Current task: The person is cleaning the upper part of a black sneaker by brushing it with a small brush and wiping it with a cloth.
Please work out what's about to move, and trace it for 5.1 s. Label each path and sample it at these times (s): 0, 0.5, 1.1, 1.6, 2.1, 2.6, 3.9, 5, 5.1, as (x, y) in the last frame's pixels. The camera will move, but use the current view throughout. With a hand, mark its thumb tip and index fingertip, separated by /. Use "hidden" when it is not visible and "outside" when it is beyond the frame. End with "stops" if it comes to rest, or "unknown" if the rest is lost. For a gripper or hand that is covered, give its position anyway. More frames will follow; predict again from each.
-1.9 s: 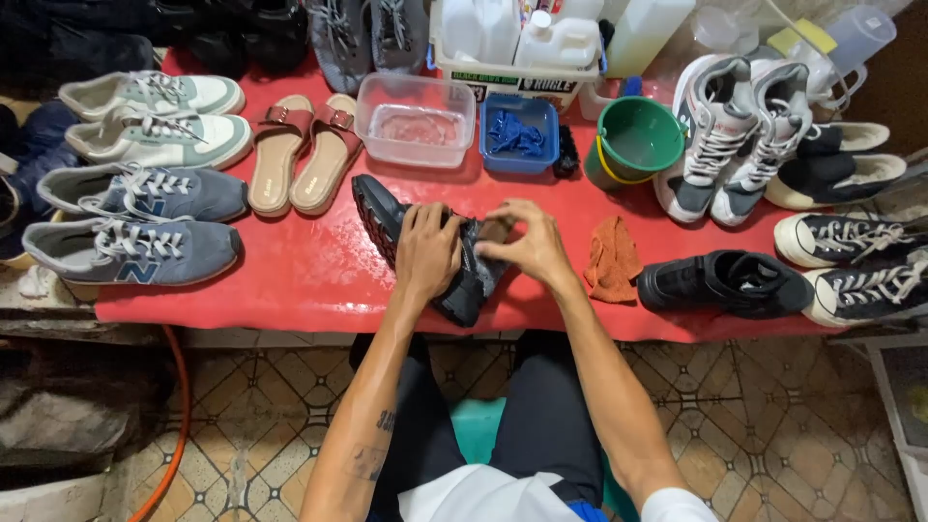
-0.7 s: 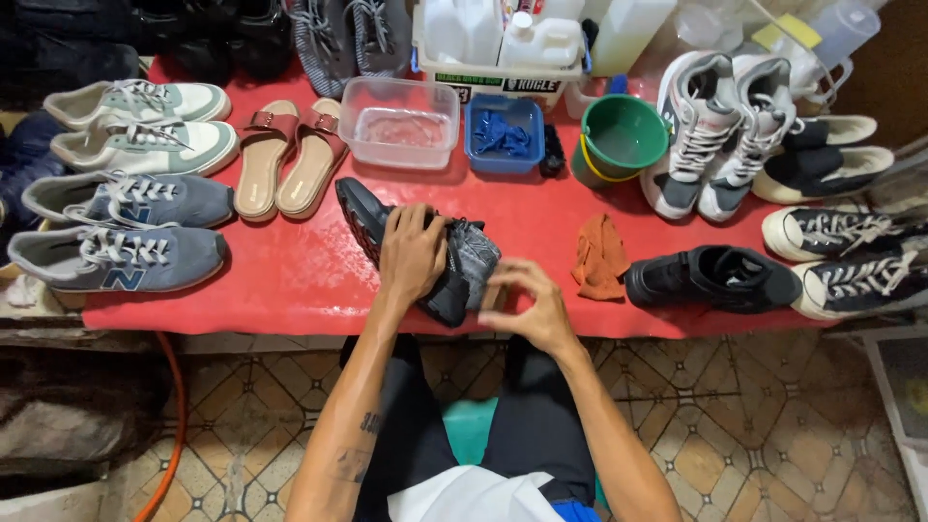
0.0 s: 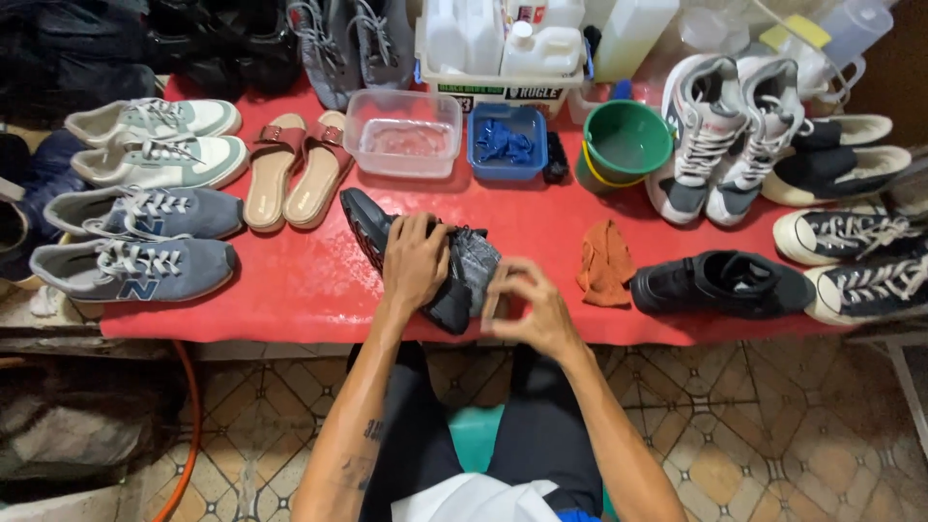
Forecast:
small wooden brush: (499, 304) (480, 250) (471, 240) (482, 238) (485, 238) (484, 213) (493, 242) (509, 285) (507, 303)
right hand: (483, 328)/(490, 290) (475, 279)/(464, 244) (480, 270)/(466, 240) (482, 263)/(478, 230) (482, 264)/(473, 231) (466, 240)/(471, 204) (477, 275)/(482, 236) (488, 312)/(504, 279) (481, 332)/(495, 297)

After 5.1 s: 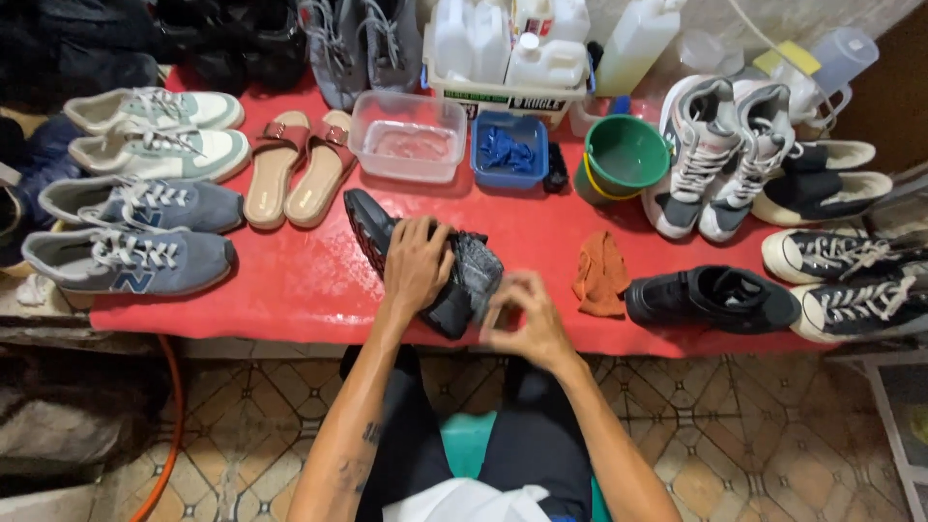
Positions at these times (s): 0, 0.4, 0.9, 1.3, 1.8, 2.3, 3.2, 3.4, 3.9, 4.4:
small wooden brush: (506, 310) (509, 275) (497, 273) (481, 261) (478, 266) (472, 246) (506, 274) (504, 272) (486, 243) (479, 227)
right hand: (479, 338)/(494, 304) (488, 301)/(500, 267) (483, 299)/(487, 263) (484, 288)/(468, 256) (488, 294)/(468, 262) (472, 270)/(462, 242) (513, 301)/(501, 273) (510, 299)/(497, 270) (480, 274)/(472, 240) (467, 253)/(467, 220)

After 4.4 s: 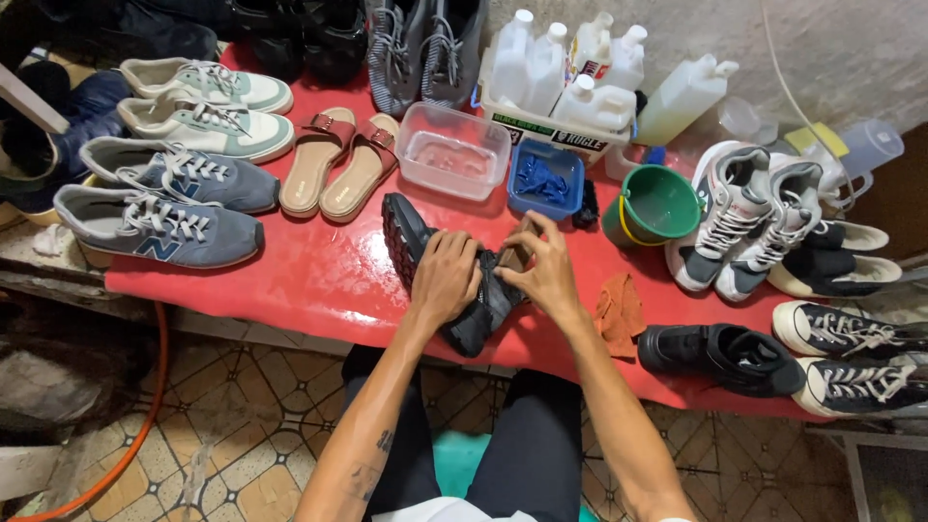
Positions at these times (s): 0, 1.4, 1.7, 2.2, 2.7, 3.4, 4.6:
small wooden brush: (516, 252) (514, 303) (517, 299) (516, 328) (522, 316) (590, 296) (596, 304)
orange cloth: (619, 313) (619, 313) (619, 313) (619, 313) (619, 313) (619, 313) (520, 309)
right hand: (500, 276)/(506, 244) (507, 333)/(503, 301) (510, 331)/(508, 299) (499, 369)/(506, 329) (500, 348)/(509, 314) (588, 293)/(625, 278) (490, 331)/(502, 317)

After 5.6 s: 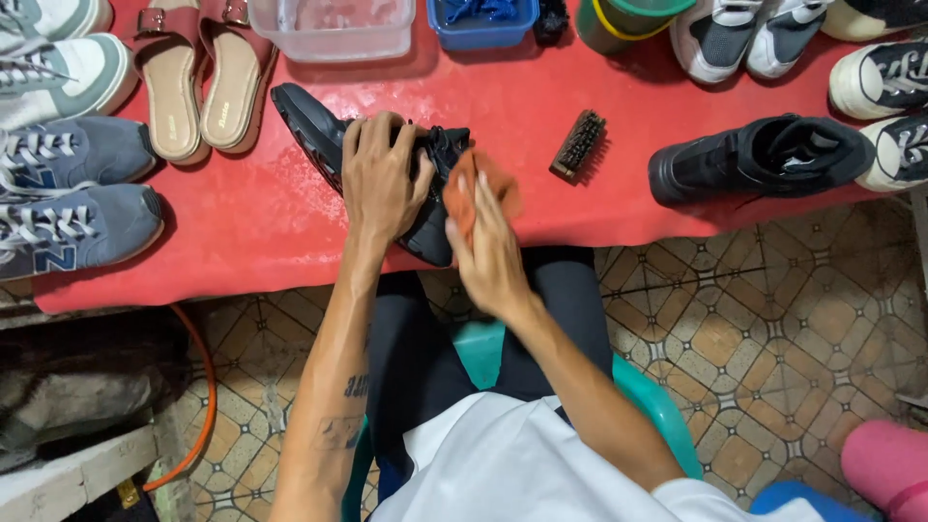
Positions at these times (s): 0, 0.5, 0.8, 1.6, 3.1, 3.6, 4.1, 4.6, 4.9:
orange cloth: (480, 194) (472, 181) (470, 178) (474, 163) (489, 199) (487, 211) (470, 162) (470, 165) (478, 203)
right hand: (448, 223)/(462, 176) (442, 214)/(442, 170) (436, 198)/(436, 156) (432, 169)/(445, 129) (454, 233)/(460, 190) (456, 238)/(467, 199) (429, 176)/(430, 137) (429, 187)/(431, 143) (449, 236)/(454, 195)

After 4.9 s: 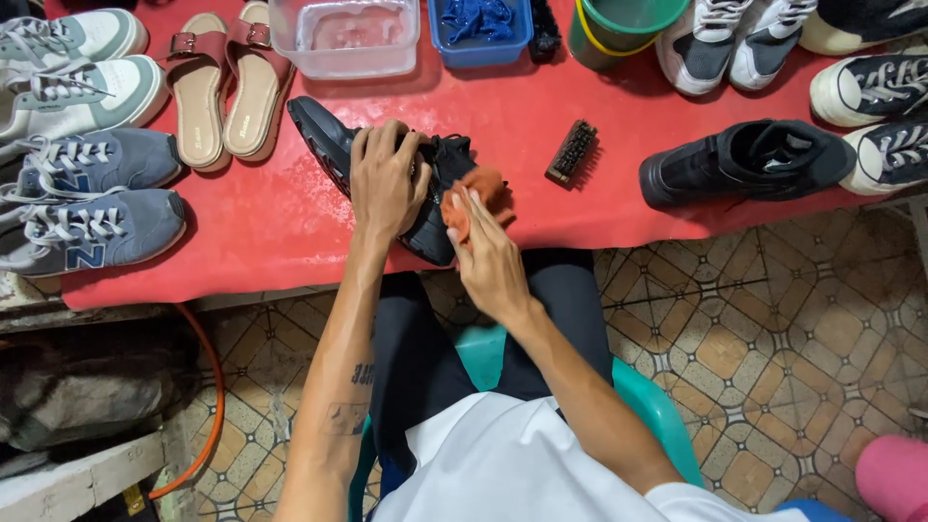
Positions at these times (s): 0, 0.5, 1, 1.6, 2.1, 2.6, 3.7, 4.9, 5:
black high-top sneaker with white stripes: (389, 178) (388, 180) (398, 182) (391, 196) (350, 232) (421, 223) (401, 228) (423, 218) (425, 215)
orange cloth: (476, 202) (477, 172) (581, 159) (616, 163) stops
left hand: (420, 157)/(421, 146) (420, 157)/(422, 146) (420, 158)/(423, 146) (402, 177)/(397, 159) (340, 234)/(326, 222) (400, 248)/(390, 228) (319, 233)/(335, 227) (387, 218)/(358, 207) (379, 216)/(353, 206)
right hand: (449, 232)/(453, 194) (436, 181)/(440, 142) (600, 146)/(602, 135) (552, 192)/(559, 176) (383, 284)/(416, 225) (423, 310)/(460, 267) (386, 364)/(369, 344) (502, 244)/(531, 201) (514, 238)/(554, 194)

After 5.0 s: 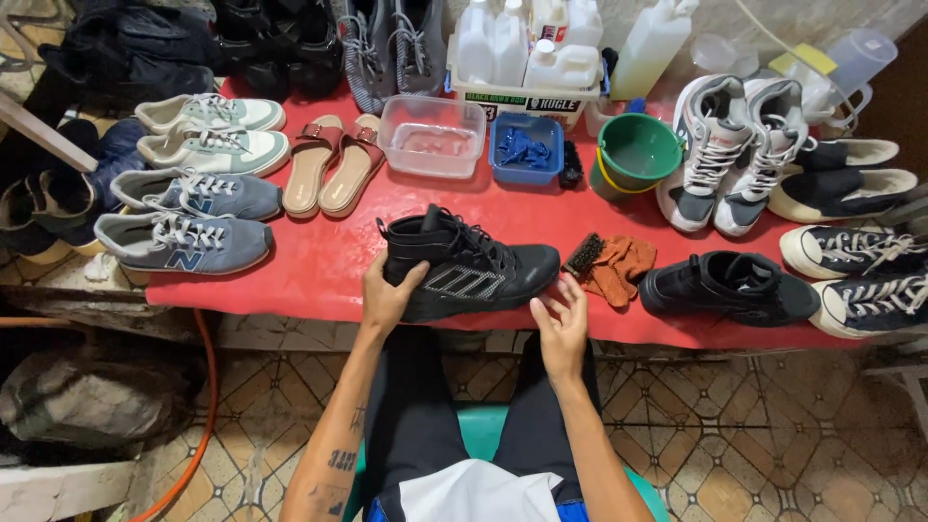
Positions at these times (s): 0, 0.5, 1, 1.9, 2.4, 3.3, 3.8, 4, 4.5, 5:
black high-top sneaker with white stripes: (467, 271) (480, 296) (404, 273) (399, 255) (449, 267) (443, 264) (461, 288) (445, 284) (409, 268) (452, 276)
orange cloth: (619, 268) (619, 268) (619, 268) (612, 256) (634, 233) (453, 370) (566, 247) (498, 269) (527, 359) (576, 214)
left hand: (433, 264)/(414, 255) (414, 275)/(411, 278) (396, 285)/(353, 261) (356, 269)/(374, 274) (405, 278)/(412, 272) (390, 294)/(429, 332) (420, 325)/(410, 297) (439, 313)/(416, 293) (341, 294)/(402, 288) (393, 315)/(430, 291)
right hand: (534, 301)/(569, 276) (559, 315)/(579, 288) (530, 344)/(554, 296) (611, 255)/(622, 249) (645, 225)/(661, 198) (473, 396)/(443, 356) (542, 273)/(573, 213) (457, 314)/(467, 262) (527, 365)/(534, 349) (540, 242)/(562, 207)

